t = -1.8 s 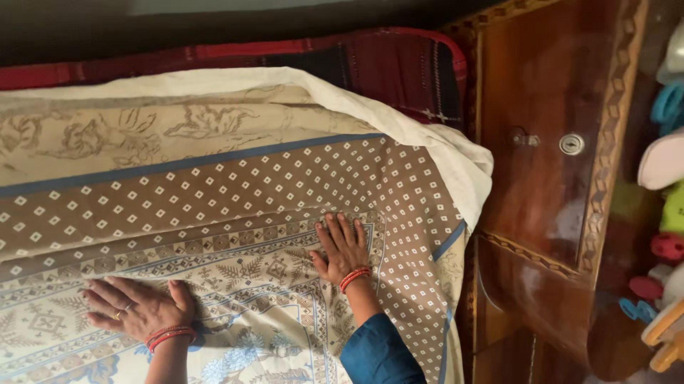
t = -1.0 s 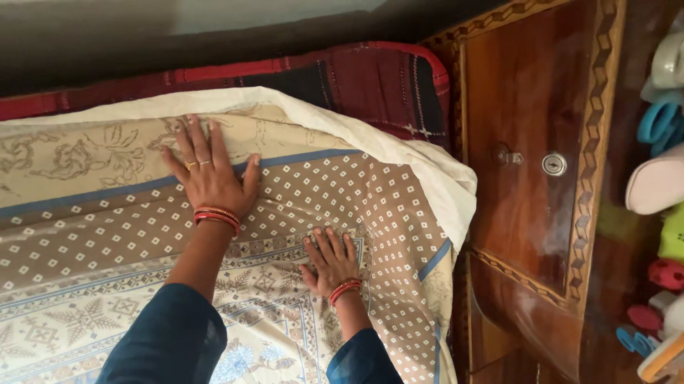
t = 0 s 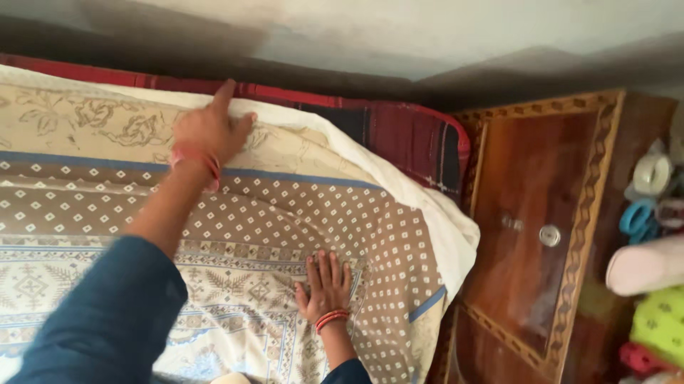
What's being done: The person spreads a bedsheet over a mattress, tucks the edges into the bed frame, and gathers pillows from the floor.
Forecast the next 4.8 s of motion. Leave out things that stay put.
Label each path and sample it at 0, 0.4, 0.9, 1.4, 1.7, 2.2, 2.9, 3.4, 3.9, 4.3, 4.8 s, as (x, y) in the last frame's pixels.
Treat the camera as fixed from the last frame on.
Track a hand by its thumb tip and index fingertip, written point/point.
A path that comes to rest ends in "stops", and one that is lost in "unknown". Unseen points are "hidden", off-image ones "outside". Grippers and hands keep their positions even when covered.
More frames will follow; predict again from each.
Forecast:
patterned beige, brown and blue bedsheet: (235, 245) (197, 246) (167, 252) (166, 230) (164, 233) (156, 249) (22, 269) outside outside outside outside
red and black plaid mattress: (395, 139) (395, 139) (395, 139) (395, 139) (395, 139) (413, 154) (365, 146) hidden hidden hidden hidden
left hand: (253, 123)/(231, 89) (233, 56)/(224, 36) (247, 72)/(263, 41) (163, 107)/(141, 89) (161, 134)/(127, 96) (152, 140)/(118, 115) outside outside (30, 226)/outside outside outside
right hand: (299, 286)/(311, 259) (231, 278)/(251, 245) (216, 164)/(235, 132) (215, 98)/(243, 87) (203, 130)/(235, 92) (196, 160)/(239, 142) (237, 95)/(250, 101) (244, 109)/(248, 106) (28, 195)/outside outside outside

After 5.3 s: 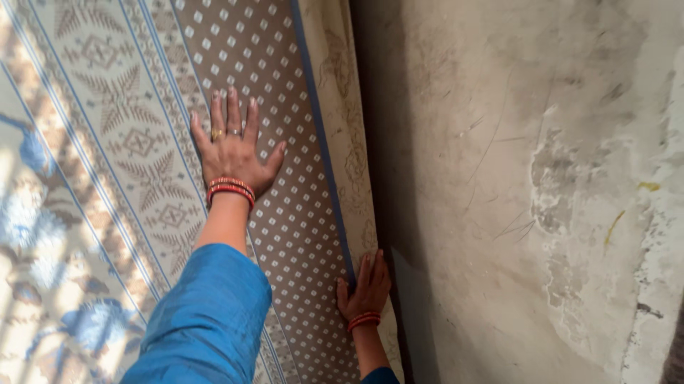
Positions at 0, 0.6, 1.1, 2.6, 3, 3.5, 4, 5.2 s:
patterned beige, brown and blue bedsheet: (187, 192) (168, 103) (188, 84) (228, 93) (209, 80) (173, 46) outside (235, 251)
left hand: (281, 145)/(251, 98) (279, 134)/(248, 87) (284, 130)/(254, 84) (292, 131)/(266, 82) (290, 130)/(262, 84) (285, 126)/(256, 83) (275, 118)/(247, 75) (303, 189)/(264, 154)
right hand: (341, 276)/(368, 255) (373, 205)/(376, 194) (378, 69)/(371, 76) (346, 133)/(331, 135) (360, 135)/(367, 139) (281, 19)/outside outside (366, 329)/(392, 303)

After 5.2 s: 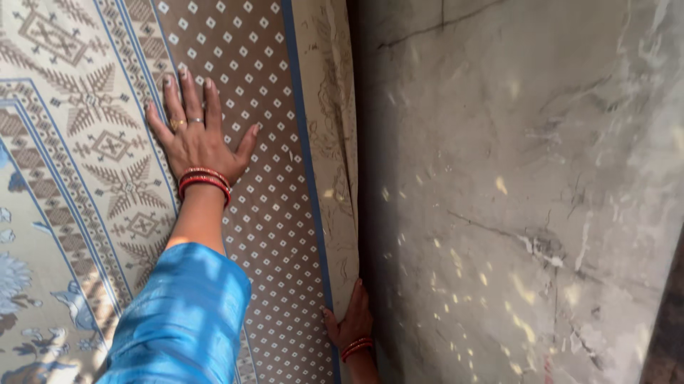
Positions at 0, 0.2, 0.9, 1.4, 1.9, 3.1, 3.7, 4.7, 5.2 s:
patterned beige, brown and blue bedsheet: (171, 197) (158, 153) (156, 48) (139, 45) outside (185, 65) (162, 51) (206, 77) (285, 367)
left hand: (253, 127)/(206, 78) (250, 117)/(203, 68) (248, 105)/(202, 53) (245, 101)/(199, 51) (248, 101)/(203, 54) (253, 106)/(210, 56) (253, 98)/(208, 54) (276, 112)/(229, 65) unknown
right hand: (328, 307)/(361, 281) (326, 301)/(361, 277) outside outside outside (317, 139)/(352, 120) (330, 159)/(365, 139) (348, 213)/(378, 196) (322, 372)/(361, 361)

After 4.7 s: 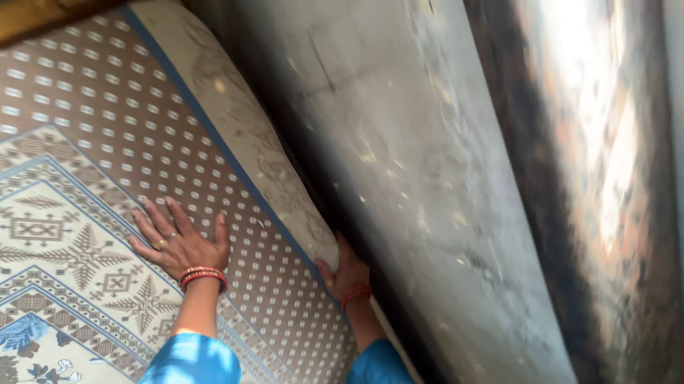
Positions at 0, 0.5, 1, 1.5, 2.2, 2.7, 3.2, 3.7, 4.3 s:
patterned beige, brown and blue bedsheet: (155, 208) outside outside outside outside outside outside outside outside
right hand: (318, 259)/(340, 232) outside/(377, 369) outside outside outside outside outside outside outside

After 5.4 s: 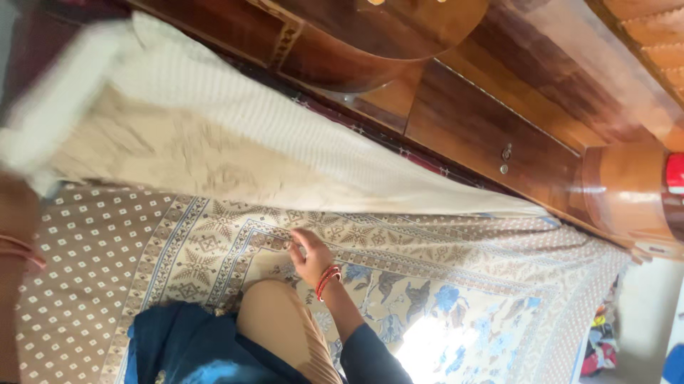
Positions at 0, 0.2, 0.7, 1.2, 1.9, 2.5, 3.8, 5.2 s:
patterned beige, brown and blue bedsheet: (298, 237) (316, 246) (191, 231) (133, 174) (101, 172) (111, 200) (220, 181) (217, 189)
right hand: (290, 245)/(292, 231) (285, 247)/(286, 239) (217, 197)/(219, 152) (130, 107)/(119, 51) (18, 63)/outside outside/(56, 42) (234, 118)/(250, 79) (247, 75)/(251, 71)

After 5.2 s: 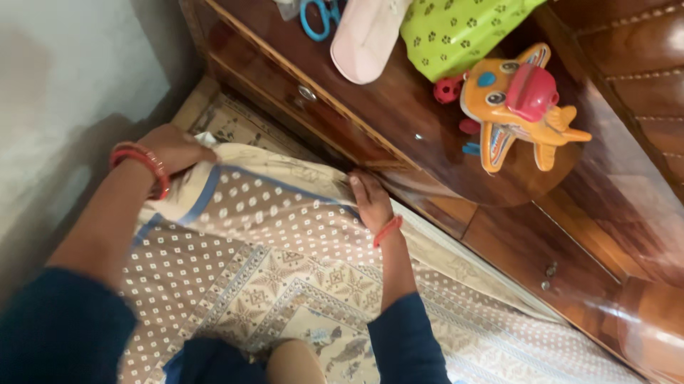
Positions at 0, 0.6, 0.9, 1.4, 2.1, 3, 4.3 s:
patterned beige, brown and blue bedsheet: (299, 272) (277, 239) (269, 231) (281, 230) (416, 371) (416, 371) (542, 381)
left hand: (218, 156)/(199, 156) (226, 101)/(203, 74) (254, 105)/(225, 72) (251, 116)/(227, 72) (253, 298)/(228, 270) outside/(419, 359) (514, 297)/(512, 291)
right hand: (352, 180)/(354, 173) (312, 160)/(332, 147) (316, 169)/(330, 149) (308, 180)/(326, 168) (381, 330)/(399, 315) outside (500, 328)/(514, 314)

